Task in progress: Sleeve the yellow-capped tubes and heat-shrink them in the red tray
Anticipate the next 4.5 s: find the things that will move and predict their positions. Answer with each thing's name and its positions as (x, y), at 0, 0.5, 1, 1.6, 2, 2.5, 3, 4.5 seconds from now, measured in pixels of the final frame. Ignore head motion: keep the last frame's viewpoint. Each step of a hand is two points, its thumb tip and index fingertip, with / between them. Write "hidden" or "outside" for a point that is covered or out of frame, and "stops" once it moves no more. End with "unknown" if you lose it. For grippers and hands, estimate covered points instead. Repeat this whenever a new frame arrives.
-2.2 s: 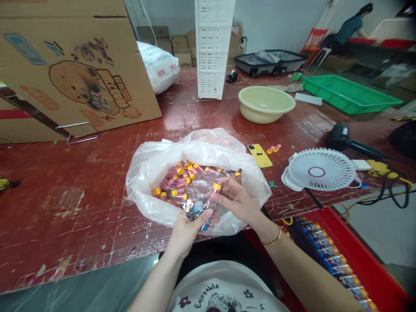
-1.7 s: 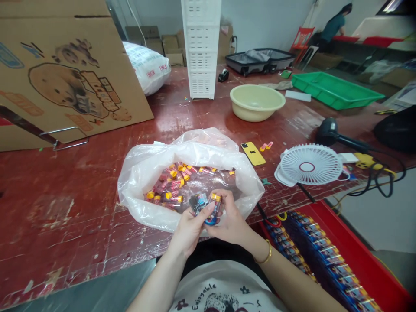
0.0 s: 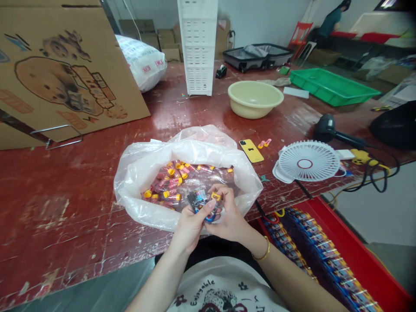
stack of blue printed sleeves: (197, 200) (223, 207) (231, 210) (208, 214) (167, 228) (173, 224) (182, 212) (200, 206)
yellow-capped pink tube: (213, 206) (241, 218) (288, 229) hidden hidden hidden hidden hidden
yellow-capped pink tube: hidden hidden hidden hidden hidden (181, 191) (206, 186) (211, 209)
left hand: (217, 201)/(216, 200) (240, 210)/(235, 210) (239, 207)/(241, 208) (215, 210)/(217, 208) (182, 225)/(178, 229) (185, 216)/(189, 220) (197, 208)/(195, 211) (215, 200)/(218, 201)
right hand: (204, 222)/(216, 199) (247, 211)/(244, 209) (295, 216)/(293, 218) (285, 229)/(290, 228) (174, 200)/(168, 195) (177, 195)/(173, 183) (204, 187)/(203, 175) (205, 228)/(211, 197)

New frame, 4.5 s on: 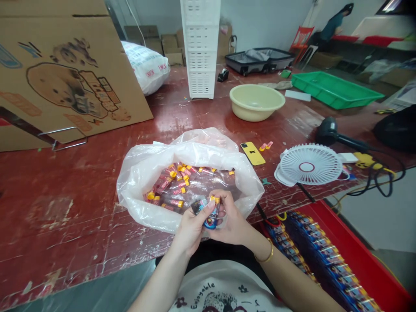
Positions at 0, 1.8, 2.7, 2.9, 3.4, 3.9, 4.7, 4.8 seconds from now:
yellow-capped pink tube: (212, 211) outside hidden hidden hidden hidden hidden hidden
yellow-capped pink tube: hidden hidden (212, 181) (220, 178) (212, 187) (211, 206) (217, 207) (217, 207)
left hand: (215, 203)/(218, 204) (219, 206)/(212, 201) (207, 205)/(208, 206) (215, 207)/(215, 210) (218, 216)/(209, 216) (213, 202)/(216, 205) (220, 207)/(219, 208) (220, 207)/(219, 209)
right hand: (205, 230)/(211, 200) outside (211, 183)/(212, 174) (220, 185)/(224, 176) (213, 195)/(212, 186) (214, 205)/(216, 197) (210, 225)/(217, 197) (210, 225)/(217, 196)

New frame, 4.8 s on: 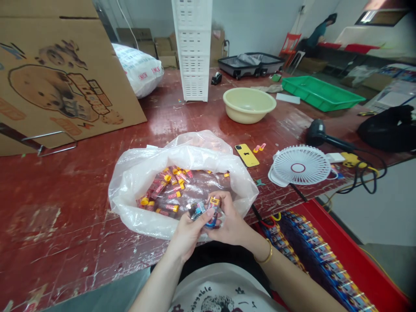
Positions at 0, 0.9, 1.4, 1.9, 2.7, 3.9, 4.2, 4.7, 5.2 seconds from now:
stack of blue printed sleeves: (197, 211) (202, 211) (214, 213) (224, 215) (176, 221) (192, 208) (193, 207) stops
yellow-capped pink tube: (213, 211) (225, 209) outside outside hidden hidden hidden hidden hidden
left hand: (215, 211)/(215, 213) (214, 206)/(216, 203) unknown
right hand: (205, 230)/(212, 200) (219, 225)/(230, 201) outside outside (182, 173)/(184, 169) (196, 244)/(203, 201) (200, 230)/(207, 200) (201, 229)/(210, 203) (200, 229)/(209, 204)

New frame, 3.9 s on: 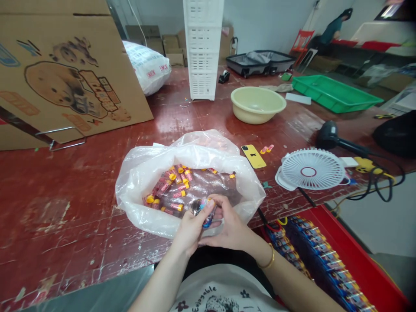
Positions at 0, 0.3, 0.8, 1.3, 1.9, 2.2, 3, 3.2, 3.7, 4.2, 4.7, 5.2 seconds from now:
stack of blue printed sleeves: (198, 208) (199, 207) (202, 207) (202, 207) (207, 209) (203, 209) (169, 238) (171, 235) (193, 223) (192, 218) (197, 215) (198, 222)
yellow-capped pink tube: (209, 213) (214, 211) (215, 212) (214, 213) (334, 260) (285, 236) hidden hidden hidden hidden hidden hidden
yellow-capped pink tube: hidden hidden hidden hidden hidden hidden hidden hidden (212, 192) (205, 219) (213, 215) (258, 209)
left hand: (215, 202)/(217, 204) (219, 208)/(220, 208) (221, 206)/(221, 205) (221, 206)/(221, 206) (223, 210)/(215, 199) (220, 206)/(213, 199) (183, 231)/(184, 231) (185, 227)/(187, 229) (211, 226)/(204, 225) (209, 212)/(211, 213) (214, 214)/(217, 213) (206, 210)/(209, 205)
right hand: (202, 245)/(209, 202) (205, 230)/(214, 201) (207, 230)/(216, 204) (206, 230)/(216, 205) (314, 255)/(337, 253) (275, 240)/(290, 236) (188, 205)/(180, 202) (181, 199)/(174, 197) (212, 196)/(218, 190) (206, 229)/(206, 204) (204, 237)/(211, 205) (245, 220)/(266, 205)

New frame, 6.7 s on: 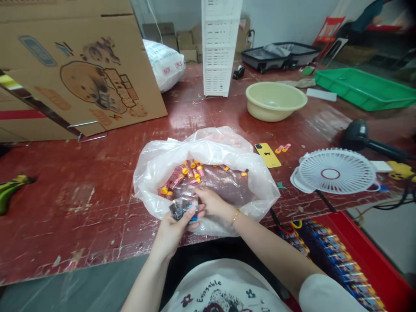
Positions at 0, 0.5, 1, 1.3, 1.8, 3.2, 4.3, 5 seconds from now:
stack of blue printed sleeves: (184, 209) (192, 211) (200, 208) (199, 209) (200, 208) (204, 204) (205, 205) (218, 204)
yellow-capped pink tube: hidden (220, 183) (218, 186) (223, 185) (214, 199) (223, 207) (224, 207) (337, 252)
left hand: (198, 207)/(197, 203) (208, 209)/(207, 212) (218, 213)/(210, 215) (219, 214)/(212, 217) (219, 207)/(217, 205) (224, 206)/(222, 203) (224, 206)/(222, 201) (233, 203)/(226, 195)
right hand: (189, 210)/(189, 202) (219, 185)/(223, 177) (217, 191)/(220, 187) (223, 185)/(228, 181) (215, 193)/(219, 192) (213, 219)/(224, 197) (214, 222)/(225, 198) (342, 244)/(347, 254)

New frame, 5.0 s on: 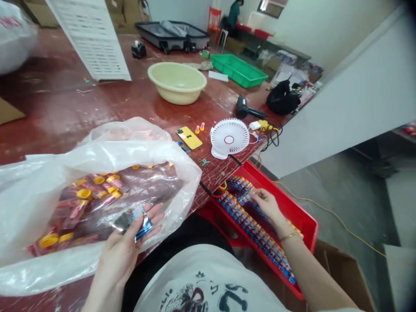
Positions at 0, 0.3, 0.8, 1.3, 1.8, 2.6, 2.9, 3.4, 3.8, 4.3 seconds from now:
stack of blue printed sleeves: (133, 222) (136, 222) (91, 250) (92, 248) (107, 239) (119, 237) (111, 228) (116, 230) (116, 230) (119, 228)
yellow-capped pink tube: (246, 198) (237, 208) hidden hidden hidden hidden hidden hidden hidden hidden
yellow-capped pink tube: hidden hidden hidden (118, 193) (123, 198) (133, 206) (133, 224) (142, 218) stops
left hand: (148, 212)/(147, 202) (155, 216)/(150, 204) (109, 236)/(119, 229) (108, 235)/(123, 227) (129, 228)/(130, 227) (135, 223)/(143, 219) (130, 212)/(142, 209) (139, 221)/(145, 214) (141, 221)/(143, 214) (144, 220)/(147, 213)
right hand: (246, 191)/(251, 195) (237, 198)/(237, 198) (173, 198)/(172, 198) (112, 203)/(116, 183) (126, 209)/(125, 196) (128, 208)/(140, 195) (128, 253)/(131, 211) (138, 241)/(141, 207) (135, 245)/(142, 209) (141, 227)/(148, 209)

